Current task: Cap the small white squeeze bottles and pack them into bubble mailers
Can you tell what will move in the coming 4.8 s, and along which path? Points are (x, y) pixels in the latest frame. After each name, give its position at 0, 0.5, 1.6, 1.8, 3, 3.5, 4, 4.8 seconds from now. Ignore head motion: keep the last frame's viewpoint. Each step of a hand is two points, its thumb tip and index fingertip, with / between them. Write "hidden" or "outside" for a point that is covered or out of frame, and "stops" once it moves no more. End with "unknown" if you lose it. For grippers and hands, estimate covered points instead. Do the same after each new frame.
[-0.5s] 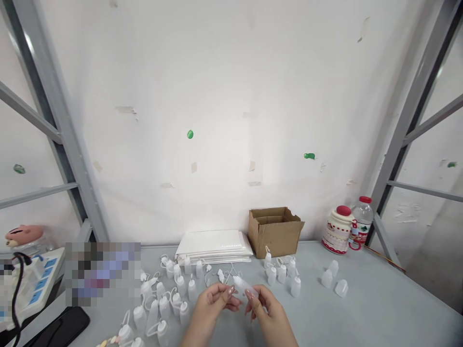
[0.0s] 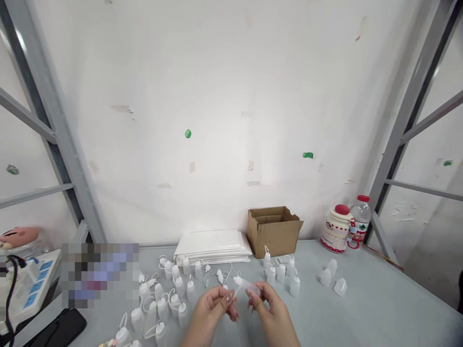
small squeeze bottle with tethered cap: (247, 287) (241, 295) (243, 297) (242, 297) (241, 303) (241, 305) (239, 300) (310, 290)
left hand: (234, 289)/(234, 303) (214, 276)/(221, 269) (213, 274)/(224, 270) (212, 274)/(219, 270) (224, 284)/(233, 282) (229, 287)/(236, 286) (229, 283)/(236, 283) (229, 296)/(231, 284)
right hand: (248, 288)/(247, 297) (242, 299)/(243, 306) (244, 304)/(244, 304) (243, 304)/(243, 306) (242, 311)/(242, 314) (242, 312)/(241, 314) (239, 308)/(236, 298) (307, 289)/(314, 299)

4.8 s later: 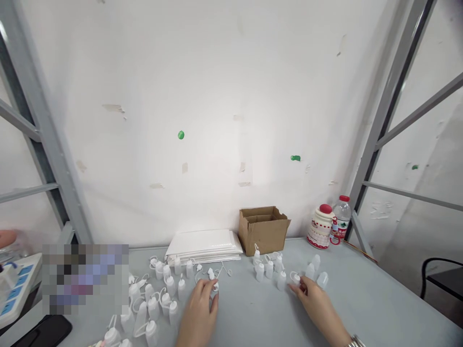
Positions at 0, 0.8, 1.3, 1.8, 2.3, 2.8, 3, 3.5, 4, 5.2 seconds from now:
small translucent squeeze bottle: (323, 280) (323, 280) (323, 280) (333, 301) (308, 308) (234, 279) (230, 289) (228, 297) (229, 298) (229, 301)
thin white cap tether: hidden hidden hidden hidden (217, 271) (215, 275) (217, 277) (223, 278) (225, 282) (217, 282)
left hand: (219, 293)/(221, 282) (214, 295)/(219, 289) (211, 296)/(216, 287) (212, 289)/(215, 290) (212, 284)/(213, 287) (219, 280)/(220, 280) (219, 284)/(222, 280) (222, 285)/(225, 282) (223, 288)/(229, 283) (221, 295)/(234, 286)
right hand: (293, 283)/(299, 293) (321, 275)/(336, 270) (324, 274)/(321, 275) (333, 301)/(330, 301) (313, 315)/(305, 298) (232, 284)/(233, 280) (225, 296)/(229, 296) (223, 308)/(227, 305) (224, 307)/(227, 304) (231, 304)/(226, 313)

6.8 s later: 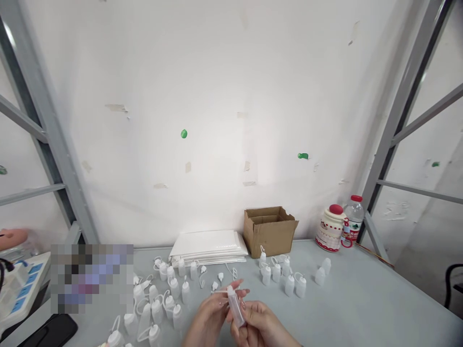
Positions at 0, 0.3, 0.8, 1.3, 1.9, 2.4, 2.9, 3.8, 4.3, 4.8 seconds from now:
thin white cap tether: (221, 292) (220, 292) (221, 290) (221, 288) (232, 281) (231, 286) (234, 282) (233, 282) (232, 286) (232, 289)
left hand: (226, 300)/(238, 291) (225, 294)/(237, 290) (223, 295)/(236, 293) (225, 299)/(240, 295) (230, 296)/(240, 295) (234, 310)/(241, 302) (227, 299)/(241, 287) (227, 298)/(241, 291) (231, 305)/(238, 306) (234, 312)/(238, 311)
right hand: (240, 304)/(229, 321) (238, 304)/(228, 325) (239, 308)/(228, 324) (239, 312)/(230, 326) (226, 321)/(238, 312) (223, 327)/(240, 314) (227, 319)/(239, 313) (226, 323)/(237, 312) (222, 328)/(238, 317) (220, 329)/(231, 312)

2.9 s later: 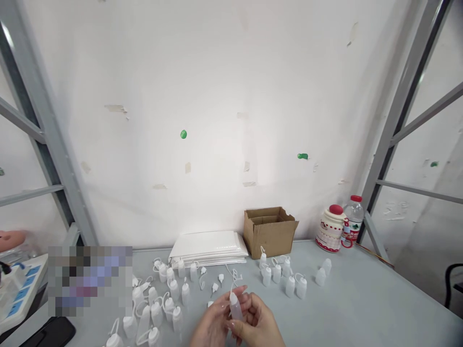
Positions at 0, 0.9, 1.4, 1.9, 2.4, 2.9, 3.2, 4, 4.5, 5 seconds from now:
left hand: (227, 300)/(242, 288) (228, 300)/(241, 292) (231, 306)/(238, 307) (235, 313)/(239, 313) (232, 298)/(237, 294) (234, 297)/(241, 300) (231, 304)/(241, 289) (232, 302)/(240, 297) (235, 312)/(240, 285) (232, 300)/(237, 294)
right hand: (228, 320)/(239, 314) (226, 325)/(237, 314) (223, 330)/(238, 319) (221, 331)/(231, 314) (225, 321)/(236, 319) (229, 322)/(237, 320) (232, 315)/(237, 316) (229, 316)/(234, 317) stops

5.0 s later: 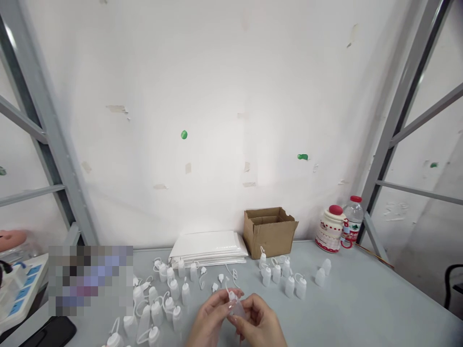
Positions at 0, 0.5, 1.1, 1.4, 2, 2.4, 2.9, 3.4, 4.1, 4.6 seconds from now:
small translucent squeeze bottle: (236, 307) (253, 279) (244, 291) (243, 287) (243, 294) (239, 302) (236, 304) (238, 304) stops
thin white cap tether: (227, 283) (251, 258) (237, 269) (231, 267) (226, 277) (223, 284) hidden hidden hidden hidden
left hand: (232, 300)/(237, 294) (220, 295)/(219, 280) (202, 304)/(211, 294) (205, 301)/(213, 294) (229, 290)/(228, 290) (224, 288)/(224, 285) (225, 289)/(224, 283) (228, 291)/(226, 286) (228, 292)/(227, 289) (227, 292)/(225, 290)
right hand: (228, 312)/(238, 315) (246, 286)/(252, 292) (240, 296)/(241, 298) (243, 292)/(239, 291) (240, 298)/(241, 294) (241, 305)/(237, 299) (238, 310)/(234, 302) (244, 288)/(239, 316) (244, 287)/(241, 311) (245, 286)/(237, 314)

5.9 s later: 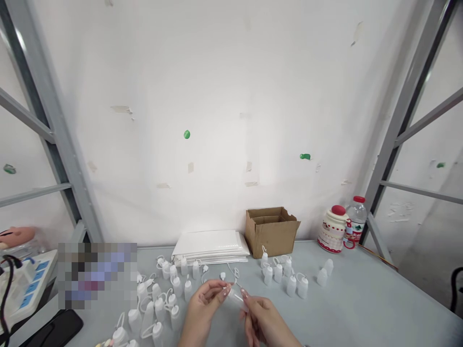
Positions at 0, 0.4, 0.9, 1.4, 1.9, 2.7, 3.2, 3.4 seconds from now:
small translucent squeeze bottle: (238, 300) (239, 300) (238, 298) (244, 290) (248, 287) (244, 296) stops
thin white cap tether: hidden hidden (235, 303) (234, 293) (235, 289) (219, 292) stops
white nozzle cap: (228, 290) (228, 291) (230, 286) (233, 283) (236, 279) (230, 288) stops
left hand: (228, 288)/(227, 286) (226, 287)/(225, 288) (226, 283)/(227, 281) (237, 296)/(234, 301) (235, 291)/(232, 300) (219, 279)/(224, 275) stops
right hand: (242, 287)/(240, 319) (237, 303)/(239, 307) (245, 289)/(237, 312) (244, 294)/(240, 281) (248, 293)/(246, 281) (244, 305)/(240, 290) stops

